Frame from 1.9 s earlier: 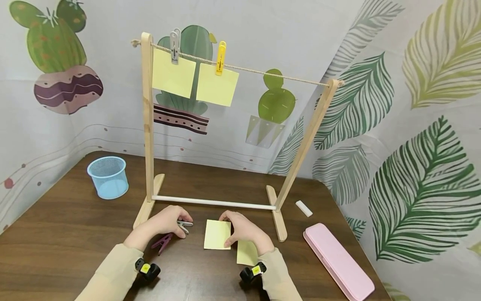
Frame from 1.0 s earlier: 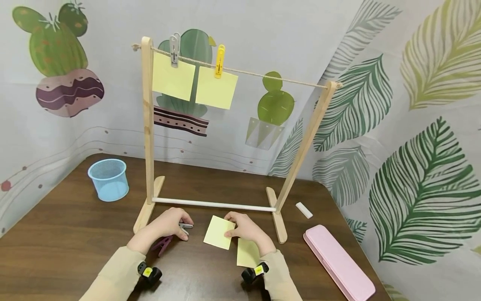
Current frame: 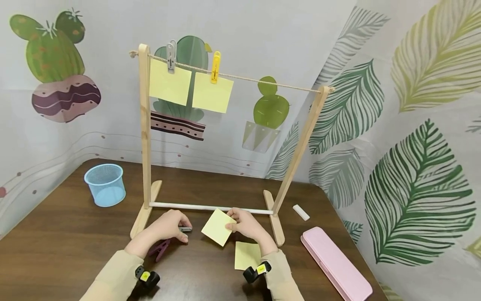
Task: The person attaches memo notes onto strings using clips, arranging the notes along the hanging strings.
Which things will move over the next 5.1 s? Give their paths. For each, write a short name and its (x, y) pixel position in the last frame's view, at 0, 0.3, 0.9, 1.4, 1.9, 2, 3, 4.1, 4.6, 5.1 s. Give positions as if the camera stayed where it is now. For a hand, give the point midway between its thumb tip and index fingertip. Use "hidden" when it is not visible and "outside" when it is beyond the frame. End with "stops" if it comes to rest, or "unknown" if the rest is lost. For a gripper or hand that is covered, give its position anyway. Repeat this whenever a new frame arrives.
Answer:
yellow memo note: (219, 227) (222, 220) (232, 191) (235, 163) (242, 135) (243, 131) (248, 101) stops
gray clothespin: (186, 229) (187, 217) (195, 183) (213, 149) (241, 108) (243, 103) (255, 62) (253, 77) stops
left hand: (190, 237) (193, 222) (205, 189) (226, 155) (250, 112) (253, 106) (262, 52) (259, 63) stops
right hand: (226, 223) (229, 217) (240, 192) (242, 166) (249, 138) (250, 134) (255, 108) stops

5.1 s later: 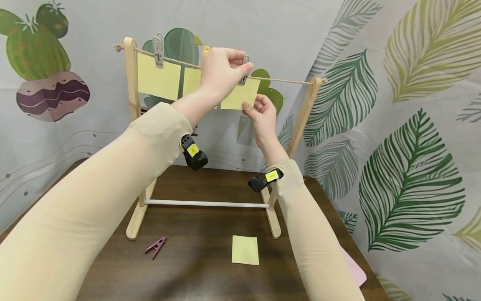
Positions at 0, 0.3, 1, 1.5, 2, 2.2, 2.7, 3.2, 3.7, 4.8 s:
left hand: (250, 59) (249, 57) (246, 57) (241, 61) (221, 85) (210, 98) (195, 139) (183, 175) (177, 199) (163, 242)
right hand: (247, 99) (247, 99) (247, 100) (249, 104) (251, 122) (250, 132) (244, 165) (242, 196) (234, 216) (237, 240)

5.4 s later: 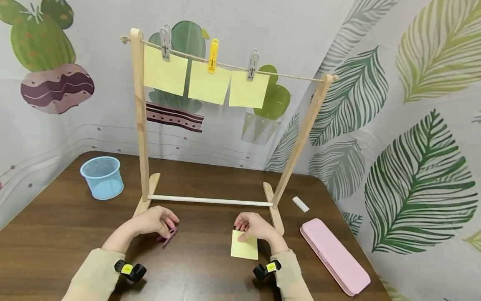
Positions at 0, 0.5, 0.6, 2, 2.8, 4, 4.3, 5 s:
yellow memo note: (244, 245) (241, 242) (240, 241) (239, 238) stops
purple clothespin: (169, 237) (173, 233) (173, 232) (172, 229) (173, 229) (179, 220) (181, 215) (181, 212)
left hand: (175, 232) (178, 227) (178, 226) (169, 237) (168, 235) (179, 218) (180, 214) (183, 209)

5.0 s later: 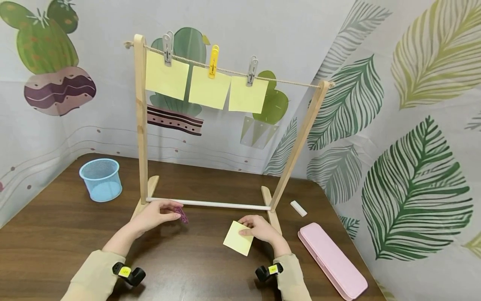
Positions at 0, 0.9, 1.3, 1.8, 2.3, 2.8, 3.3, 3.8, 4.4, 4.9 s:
yellow memo note: (239, 238) (239, 239) (239, 238) (239, 230) (244, 214) (256, 186) (269, 155) (278, 129) (280, 107) (282, 101)
purple clothespin: (180, 214) (183, 219) (184, 217) (189, 202) (200, 185) (221, 163) (255, 141) (280, 111) (295, 74) (292, 69)
left hand: (181, 211) (187, 213) (187, 212) (192, 202) (204, 187) (226, 164) (261, 141) (288, 113) (303, 73) (301, 63)
right hand: (239, 229) (241, 231) (242, 230) (244, 224) (250, 208) (265, 183) (279, 154) (288, 128) (290, 106) (293, 99)

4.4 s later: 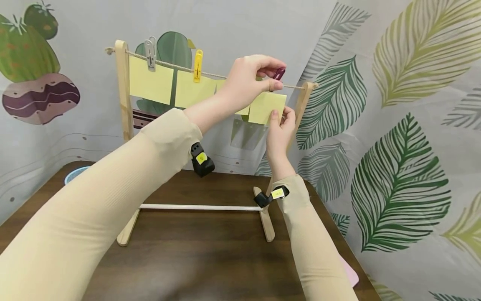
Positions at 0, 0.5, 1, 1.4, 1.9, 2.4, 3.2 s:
left hand: (286, 75) (284, 66) (284, 58) (282, 60) (282, 66) (279, 67) (277, 65)

